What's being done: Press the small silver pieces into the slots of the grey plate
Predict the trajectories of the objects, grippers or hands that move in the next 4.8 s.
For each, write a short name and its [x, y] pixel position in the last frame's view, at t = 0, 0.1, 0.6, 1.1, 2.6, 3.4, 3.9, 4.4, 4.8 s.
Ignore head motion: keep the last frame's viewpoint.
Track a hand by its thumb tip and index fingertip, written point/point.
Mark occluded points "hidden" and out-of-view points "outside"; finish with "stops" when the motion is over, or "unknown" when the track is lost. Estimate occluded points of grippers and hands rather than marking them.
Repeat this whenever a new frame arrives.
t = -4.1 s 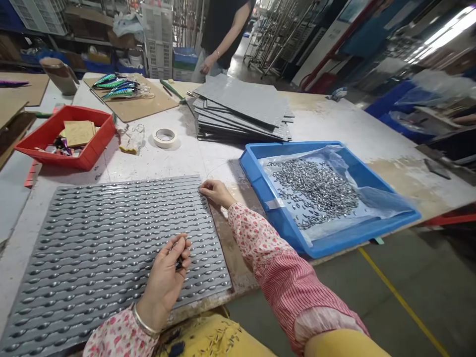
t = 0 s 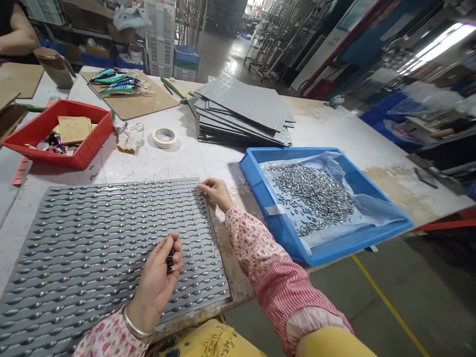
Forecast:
left hand: [173, 240]/[178, 236] [173, 241]/[178, 234] [177, 240]/[177, 235] [173, 239]/[178, 238] [169, 236]/[167, 234] [173, 242]/[173, 231] [175, 241]/[175, 236] [168, 238]/[170, 227] [173, 241]/[175, 236]
right hand: [199, 186]/[201, 188] [198, 187]/[200, 190] [188, 207]/[190, 208] [171, 241]/[175, 244] [171, 227]/[173, 224] [190, 185]/[187, 186] [187, 188]/[187, 188] [175, 243]/[171, 239] [198, 190]/[201, 192]

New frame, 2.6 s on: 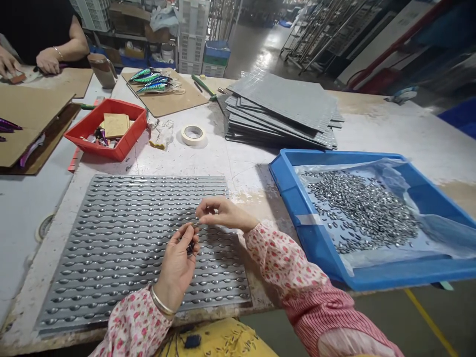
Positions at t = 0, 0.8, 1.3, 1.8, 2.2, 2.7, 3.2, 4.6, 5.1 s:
left hand: [194, 228]/[192, 226] [197, 235]/[198, 225] [200, 234]/[200, 229] [192, 230]/[195, 220] [197, 234]/[200, 229] [200, 235]/[201, 226] [203, 235]/[202, 230] [199, 230]/[201, 222] [193, 232]/[198, 225]
right hand: [198, 220]/[198, 217] [215, 182]/[212, 183] [212, 184]/[211, 185] [199, 236]/[195, 232] [224, 187]/[228, 189] [223, 184]/[222, 185] [218, 181]/[219, 183] [210, 199]/[206, 201] [202, 182]/[201, 182]

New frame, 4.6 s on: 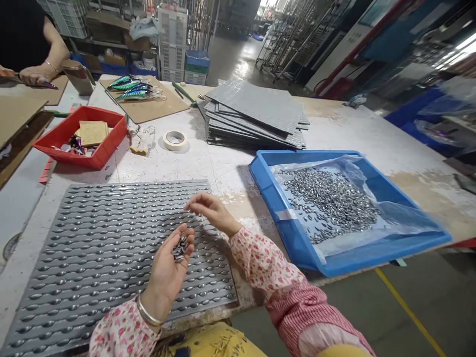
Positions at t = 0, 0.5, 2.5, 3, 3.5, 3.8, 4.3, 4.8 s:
handful of small silver pieces: [180, 248] [175, 251] hidden hidden [178, 271] [177, 260] [179, 258] [175, 253]
right hand: [191, 204]/[188, 206] [186, 187]/[185, 188] unknown

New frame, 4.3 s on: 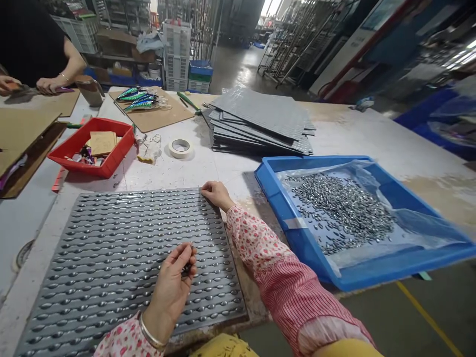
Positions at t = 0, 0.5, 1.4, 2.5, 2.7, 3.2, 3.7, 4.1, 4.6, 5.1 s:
left hand: [190, 250]/[189, 245] [186, 246]/[183, 243] [188, 244]/[189, 238] [182, 247]/[181, 243] [185, 246]/[184, 243] [181, 242]/[182, 240] [184, 246]/[187, 238] [187, 245]/[188, 237] [190, 246]/[186, 242] [183, 246]/[187, 241]
right hand: [202, 191]/[201, 192] [189, 245]/[190, 242] [212, 191]/[212, 192] [195, 188]/[194, 189] [193, 190]/[193, 191] [186, 219]/[185, 216] [204, 186]/[205, 189] [203, 188]/[204, 188] [191, 243]/[191, 240] [213, 188]/[210, 188]

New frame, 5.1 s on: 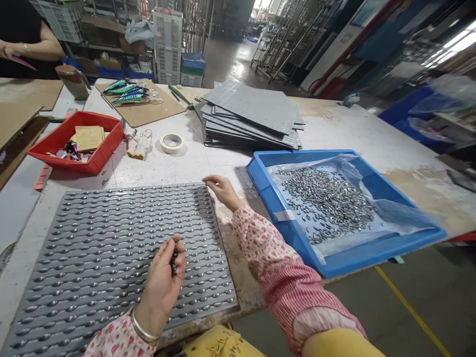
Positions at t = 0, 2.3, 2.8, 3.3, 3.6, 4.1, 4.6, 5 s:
handful of small silver pieces: [174, 260] hidden [134, 309] outside outside outside outside outside
empty grey slotted plate: [251, 105] hidden [266, 124] [167, 242] [167, 252] [150, 245] [131, 247] [146, 259]

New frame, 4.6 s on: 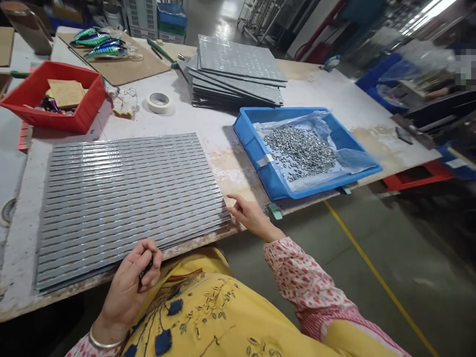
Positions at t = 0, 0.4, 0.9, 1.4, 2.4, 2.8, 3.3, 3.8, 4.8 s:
handful of small silver pieces: [145, 270] [123, 291] [95, 320] [65, 349] outside outside outside [54, 354] [53, 343]
empty grey slotted plate: [130, 198] [147, 201] stops
left hand: [153, 251]/[156, 250] [143, 250]/[143, 246] [91, 286]/[102, 279] [57, 327]/[70, 319] [54, 328]/[59, 320] [55, 326]/[60, 318] [52, 326]/[60, 317] [49, 324]/[54, 318] [47, 324]/[50, 313]
right hand: [228, 208]/[225, 197] [178, 232]/[175, 228] [87, 283]/[94, 281] [52, 295]/[52, 297] [51, 288]/[62, 285] [55, 288]/[64, 285] [52, 294]/[64, 288] [52, 292]/[66, 285] [36, 285]/[44, 285]

